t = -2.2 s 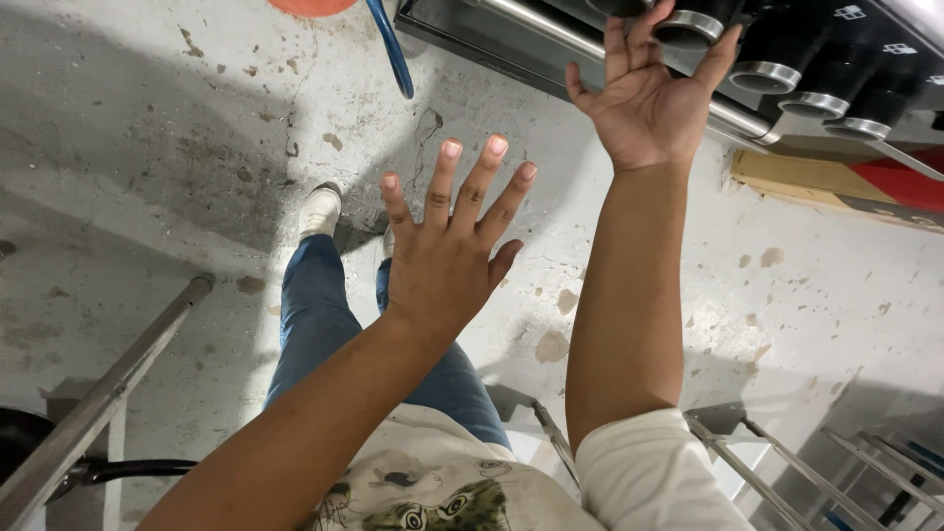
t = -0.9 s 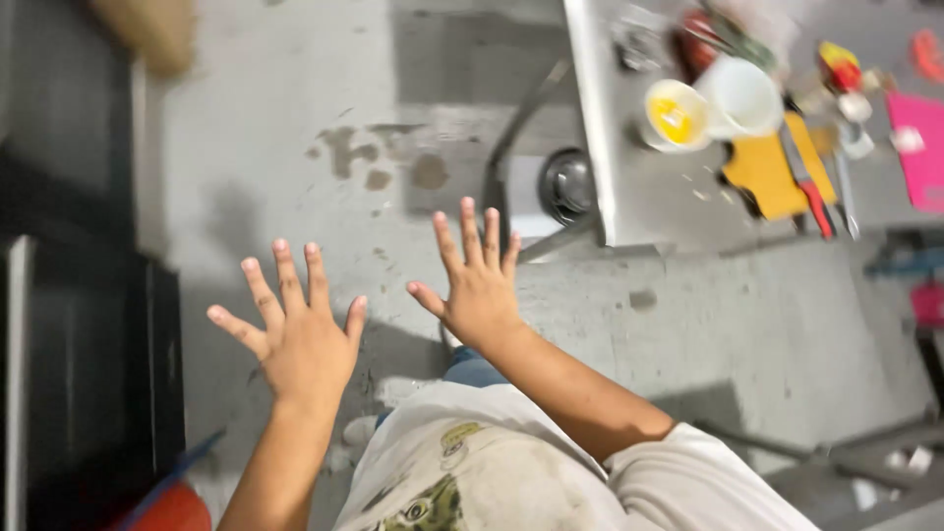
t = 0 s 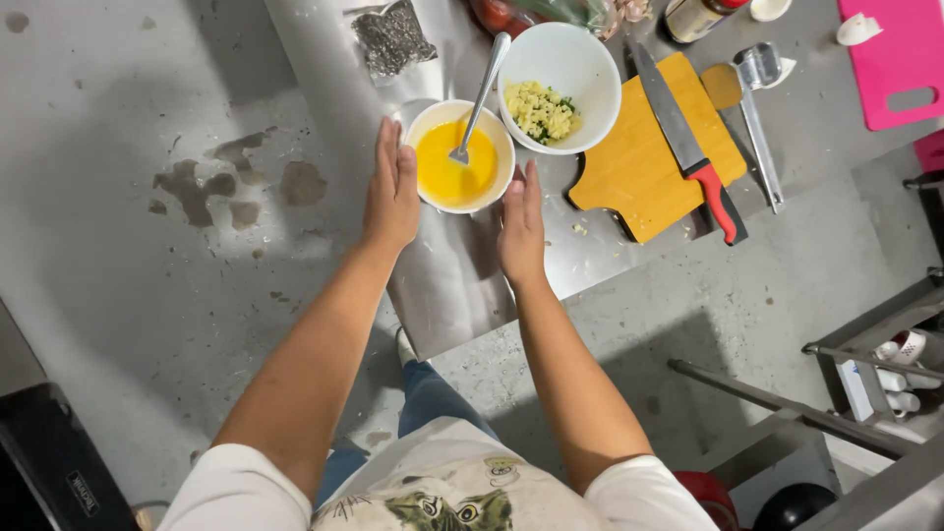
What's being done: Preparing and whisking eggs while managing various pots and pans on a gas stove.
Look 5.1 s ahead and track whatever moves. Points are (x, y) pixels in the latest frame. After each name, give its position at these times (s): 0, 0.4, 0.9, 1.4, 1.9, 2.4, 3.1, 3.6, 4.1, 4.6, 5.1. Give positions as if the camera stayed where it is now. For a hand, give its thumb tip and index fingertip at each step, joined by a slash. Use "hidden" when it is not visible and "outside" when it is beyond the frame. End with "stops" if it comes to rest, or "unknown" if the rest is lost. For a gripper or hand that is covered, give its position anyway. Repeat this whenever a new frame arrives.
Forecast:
white bowl of beaten eggs: (459, 156) (408, 158) (98, 429) outside outside outside outside hidden hidden hidden hidden
metal fork: (479, 100) (433, 92) (151, 260) outside outside outside outside hidden hidden hidden hidden
left hand: (414, 152)/(384, 116) (353, 162)/(361, 135) (31, 393)/(18, 318) outside outside outside outside unknown
right hand: (507, 186)/(529, 161) (471, 191)/(475, 160) (272, 284)/(261, 234) outside outside outside outside unknown

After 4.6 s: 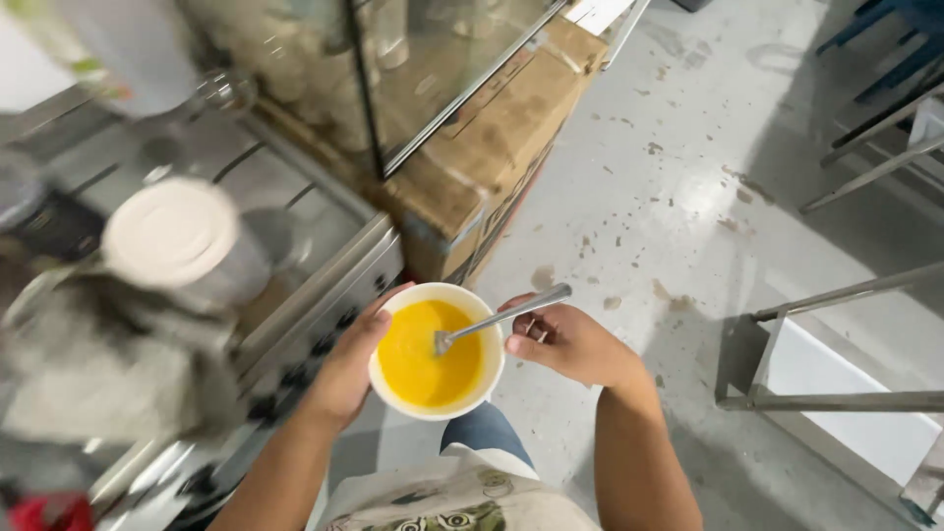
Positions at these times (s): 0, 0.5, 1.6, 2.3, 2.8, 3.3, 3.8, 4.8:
white bowl of beaten eggs: (435, 351) (462, 204) (390, 246) (483, 433) outside outside outside outside
metal fork: (500, 316) (501, 169) (400, 185) (396, 438) outside outside outside outside
amber salt jar: hidden hidden hidden (478, 423) outside outside outside outside
green jar lid: hidden hidden hidden (435, 386) outside outside outside outside
left hand: (388, 313)/(414, 290) (418, 180)/(435, 172) (334, 256)/(341, 245) (437, 462)/(427, 425) outside outside outside outside
right hand: (514, 332)/(504, 314) (499, 160)/(538, 37) outside (504, 465)/(435, 356) outside outside outside outside

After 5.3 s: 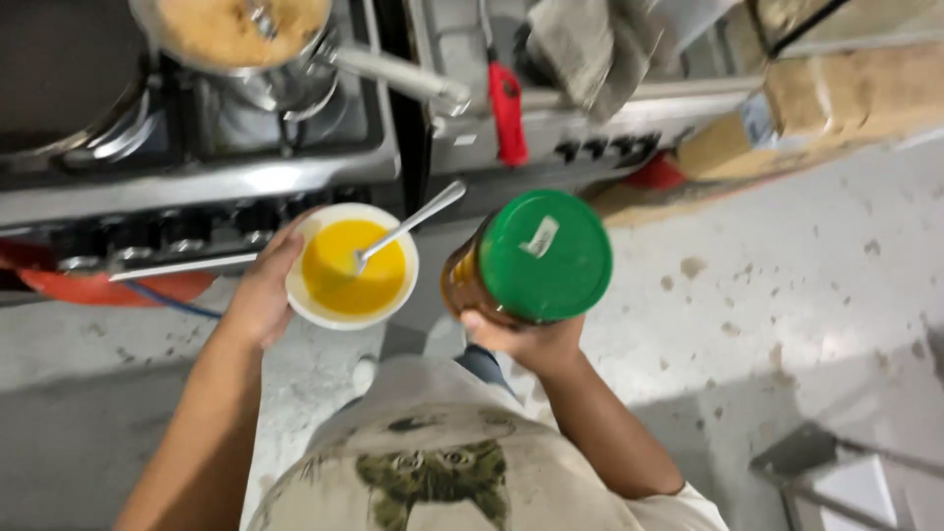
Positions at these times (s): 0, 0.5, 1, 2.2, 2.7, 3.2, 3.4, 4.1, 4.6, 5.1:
white bowl of beaten eggs: (351, 265) (306, 258) (276, 254) (247, 273) (255, 270) (254, 273) (260, 276) (309, 262) (351, 257) (366, 270)
metal fork: (409, 224) (366, 228) (342, 240) (306, 252) (314, 247) (313, 248) (320, 250) (368, 242) (405, 225) (410, 227)
amber salt jar: (494, 280) (394, 311) (311, 354) (236, 352) (252, 348) (269, 344) (279, 342) (387, 316) (526, 187) outside
green jar lid: (546, 255) (442, 296) (365, 370) (286, 368) (306, 364) (329, 363) (340, 359) (455, 336) (584, 168) outside
left hand: (298, 234)/(323, 212) (253, 218)/(287, 202) (230, 200)/(276, 193) (191, 224)/(241, 212) (196, 221)/(245, 209) (195, 228)/(244, 215) (202, 231)/(250, 217) (263, 218)/(302, 208) (302, 219)/(335, 206) (313, 239)/(336, 224)
right hand: (471, 318)/(514, 246) (389, 343)/(444, 280) (316, 378)/(388, 325) (276, 363)/(364, 314) (291, 359)/(373, 312) (304, 360)/(395, 314) (315, 358)/(396, 312) (387, 339)/(470, 302) (539, 230)/(599, 196) (519, 51)/(614, 14)

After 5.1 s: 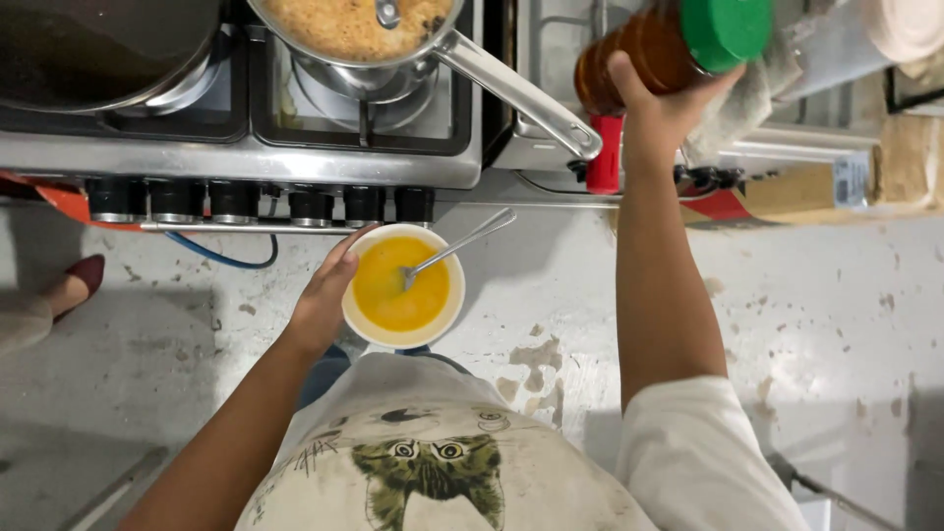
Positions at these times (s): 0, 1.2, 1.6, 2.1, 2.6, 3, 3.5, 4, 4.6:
white bowl of beaten eggs: (403, 286) (383, 292) (377, 293) (389, 283) (446, 289) (460, 264) (459, 233) (452, 243) (465, 196)
metal fork: (457, 246) (433, 250) (427, 249) (440, 241) (503, 264) (519, 233) (517, 197) (508, 205) (531, 178)
amber salt jar: (646, 62) (504, 66) (512, 70) (559, 75) (559, 75) (559, 75) (559, 75) (607, 111) (823, 66)
green jar lid: (727, 27) outside (548, 6) (602, 32) (602, 32) (602, 32) (602, 32) (651, 69) hidden
red gas lighter: (605, 153) (605, 153) (605, 153) (603, 151) (675, 127) (673, 142) (664, 164) (641, 219) (641, 219)
grey cloth: (737, 106) (737, 106) (737, 106) (737, 106) (738, 71) (719, 64) (577, 146) stops
left hand: (352, 249)/(376, 228) (335, 254)/(362, 229) (331, 255)/(360, 230) (344, 247)/(370, 223) (408, 250)/(433, 231) (415, 225)/(440, 210) (408, 193)/(433, 171) (455, 340)/(472, 325) (622, 212)/(609, 211)
right hand: (617, 63)/(742, 37) (644, 12)/outside (626, 24)/outside (611, 120)/(711, 97) (655, 146)/(710, 105) (655, 169)/(705, 123) (530, 127)/outside (593, 101)/outside outside/(943, 9)

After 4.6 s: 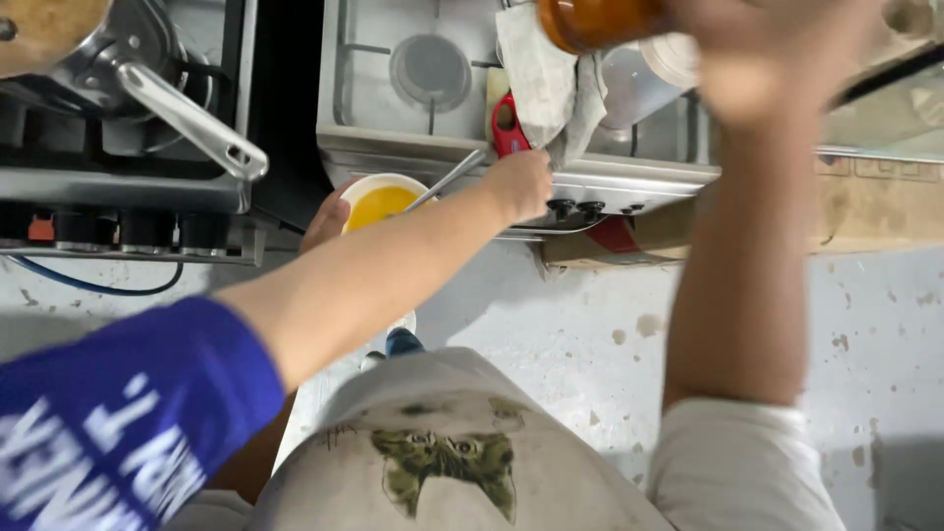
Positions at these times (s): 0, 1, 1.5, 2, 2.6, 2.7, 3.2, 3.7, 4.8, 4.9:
white bowl of beaten eggs: (385, 202) (331, 297) (332, 247) (313, 144) (268, 107) (216, 98) stops
metal fork: (447, 178) (366, 247) (369, 189) (357, 87) (328, 46) (294, 49) stops
amber salt jar: (605, 18) (570, 228) (570, 256) (480, 270) (319, 234) (309, 219) (313, 224) (301, 219) (370, 220) (372, 223)
green jar lid: hidden (624, 208) (627, 248) (505, 280) (341, 218) (334, 205) (302, 218) (293, 213) (322, 208) (370, 219)
left hand: (535, 202)/(524, 202) (297, 266)/(315, 243) (292, 196)/(307, 170) (281, 112)/(297, 90) (287, 110)/(287, 80) (300, 137)/(240, 91) (418, 239)/(382, 173) (425, 251)/(392, 176) (440, 268)/(425, 188) (441, 275)/(421, 184)
right hand: outside (623, 207)/(690, 106) (616, 204)/(674, 104) (545, 249)/(612, 136) (439, 253)/(472, 150) (429, 245)/(468, 148) (368, 244)/(430, 154) (386, 260)/(394, 163) (359, 259)/(395, 153) (411, 277)/(447, 187)

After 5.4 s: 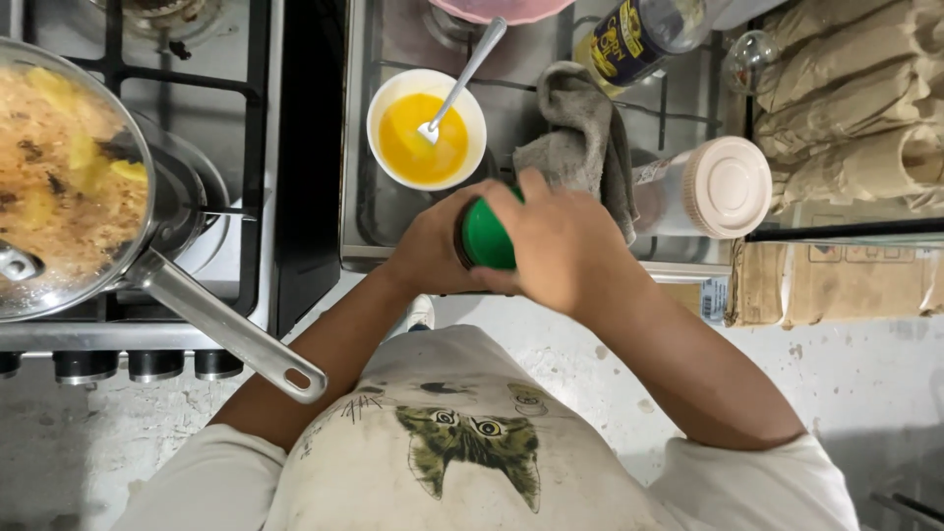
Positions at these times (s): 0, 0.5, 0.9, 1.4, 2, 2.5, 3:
white bowl of beaten eggs: (426, 130) (426, 130) (426, 130) (410, 97) (340, 176) (345, 286) (308, 353)
metal fork: (462, 81) (462, 81) (462, 81) (449, 40) (393, 123) (386, 267) (385, 277)
amber salt jar: (475, 236) (482, 231) (477, 221) (477, 221) (497, 141) (499, 90) (499, 90)
green jar lid: (493, 233) (562, 81) (504, 71) stops
left hand: (504, 278)/(488, 185) (504, 278)/(482, 184) (449, 229)/(403, 162) (395, 114)/(387, 100) (350, 181)/(350, 165) (368, 254)/(369, 237) (338, 291)/(337, 248)
right hand: (470, 280)/(495, 190) (550, 121)/(589, 68) (568, 106)/(577, 72) (492, 258)/(562, 170) (514, 187)/(596, 150) (463, 237)/(457, 202) (482, 252)/(469, 243)

